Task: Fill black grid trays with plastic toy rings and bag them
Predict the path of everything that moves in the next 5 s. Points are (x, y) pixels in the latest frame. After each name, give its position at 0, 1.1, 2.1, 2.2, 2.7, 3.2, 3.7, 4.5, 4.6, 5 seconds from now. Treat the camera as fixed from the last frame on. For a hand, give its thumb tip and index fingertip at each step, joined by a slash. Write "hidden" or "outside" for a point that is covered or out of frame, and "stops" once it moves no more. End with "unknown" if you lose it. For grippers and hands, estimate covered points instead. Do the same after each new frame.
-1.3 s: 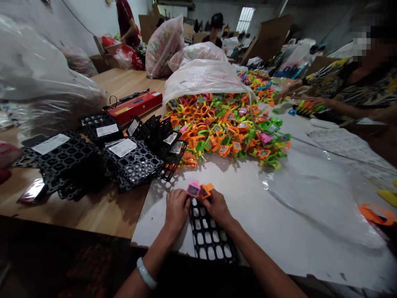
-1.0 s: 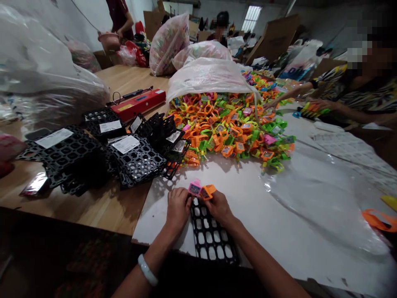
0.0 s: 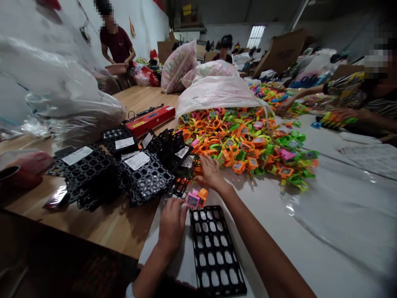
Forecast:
black grid tray: (215, 247) (215, 247) (215, 247) (215, 247) (215, 256) (212, 261) (213, 255) stops
pink toy ring: (192, 199) (192, 199) (192, 199) (192, 199) (192, 211) stops
orange toy ring: (202, 196) (202, 196) (202, 196) (202, 196) (203, 210) stops
orange toy ring: hidden hidden (236, 217) (236, 218) (241, 209) (213, 213) stops
orange toy ring: hidden hidden hidden hidden (257, 206) (257, 206) (246, 207) (230, 207) (227, 208) (221, 211)
bunch of colorful toy rings: (208, 161) (204, 166) (230, 197) (232, 192) stops
stack of black grid trays: (170, 151) (158, 144) (168, 149) stops
left hand: (185, 205)/(185, 201) (164, 170)/(164, 165) (172, 200)/(180, 184) (180, 211)/(189, 195) (198, 219)/(198, 218) stops
right hand: (196, 174)/(197, 157) (170, 170)/(169, 162) (226, 190)/(217, 187) (248, 194)/(241, 191) (233, 227)/(239, 231) (209, 220)/(205, 216) (240, 207)/(238, 206) (216, 217)/(217, 214) (213, 219)/(214, 211) (234, 215)/(230, 210)

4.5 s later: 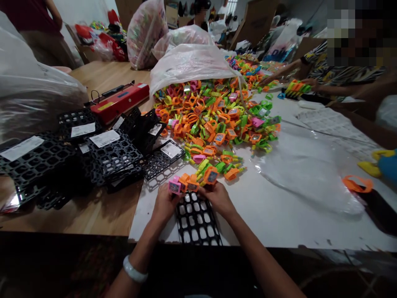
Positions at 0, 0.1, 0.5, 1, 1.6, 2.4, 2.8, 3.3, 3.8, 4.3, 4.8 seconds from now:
black grid tray: (197, 218) (198, 218) (197, 218) (198, 217) (197, 217) (203, 220) (210, 216) (206, 215) (205, 215) (206, 212) (196, 217)
orange toy ring: (192, 185) (194, 185) (193, 185) (194, 182) (192, 184) (205, 181) (199, 179) (192, 178) (193, 176) (195, 176) (190, 174)
orange toy ring: (210, 175) (208, 177) (203, 180) (203, 178) (201, 180) (212, 185) (208, 180) (202, 172) (201, 171) (202, 171) (197, 169)
orange toy ring: (232, 174) (232, 174) (232, 174) (228, 172) (214, 182) (221, 180) (215, 175) (209, 169) (205, 167) (206, 167) (202, 166)
green toy ring: hidden hidden (218, 165) (218, 165) (218, 165) (218, 165) (218, 165) (229, 177) (193, 197) (196, 201) (180, 196)
left hand: (181, 192)/(181, 194) (180, 192)/(181, 194) (181, 192)/(181, 193) (181, 193)/(181, 192) (180, 192)/(181, 192) (207, 186)/(208, 173) (204, 185)/(205, 171) (174, 192)/(167, 177) (175, 194)/(180, 193) (177, 193)/(182, 191) (171, 193)/(179, 189)
right hand: (198, 186)/(199, 184) (196, 188)/(196, 182) (214, 181)/(210, 178) (216, 181)/(218, 180) (210, 190)/(205, 184) (206, 189)/(205, 187) (213, 181)/(211, 175) (216, 185)/(215, 184) (184, 202)/(180, 200) (186, 202)/(181, 200) (196, 191)/(192, 188)

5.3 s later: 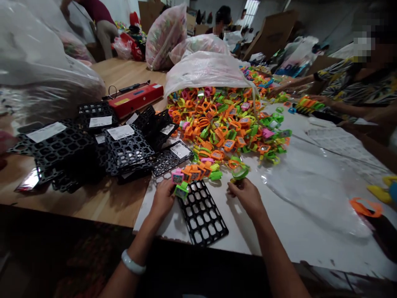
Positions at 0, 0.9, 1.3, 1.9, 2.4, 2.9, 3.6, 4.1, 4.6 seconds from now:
black grid tray: (202, 212) (198, 211) (192, 212) (194, 219) stops
pink toy ring: (177, 175) (172, 174) (167, 175) (167, 178) stops
orange toy ring: (186, 173) (180, 170) (176, 171) (176, 175) stops
orange toy ring: (194, 173) (189, 170) (184, 172) stops
orange toy ring: (202, 169) (196, 168) (191, 170) (193, 173) stops
orange toy ring: (207, 166) (202, 166) (197, 167) (199, 170) stops
green toy ring: (181, 190) (175, 189) (169, 189) (170, 194) stops
green toy ring: (239, 171) (186, 185) (179, 187) (182, 191) stops
green toy ring: (215, 175) (215, 175) (215, 175) (203, 185) (197, 187) (194, 185) stops
yellow toy ring: (214, 167) (214, 167) (214, 167) (214, 167) (214, 167) (214, 167) (213, 182) (207, 185) (200, 186)
left hand: (173, 191)/(181, 184) (168, 192)/(176, 186) (162, 196)/(165, 191) (175, 197)/(176, 197) stops
right hand: (225, 181)/(228, 182) (205, 184)/(200, 178) (220, 183)/(229, 182) (192, 194)/(190, 193) (192, 194)/(187, 184) (204, 184)/(199, 179) (198, 188)/(196, 187) (196, 190)/(195, 186) (198, 195)/(191, 188)

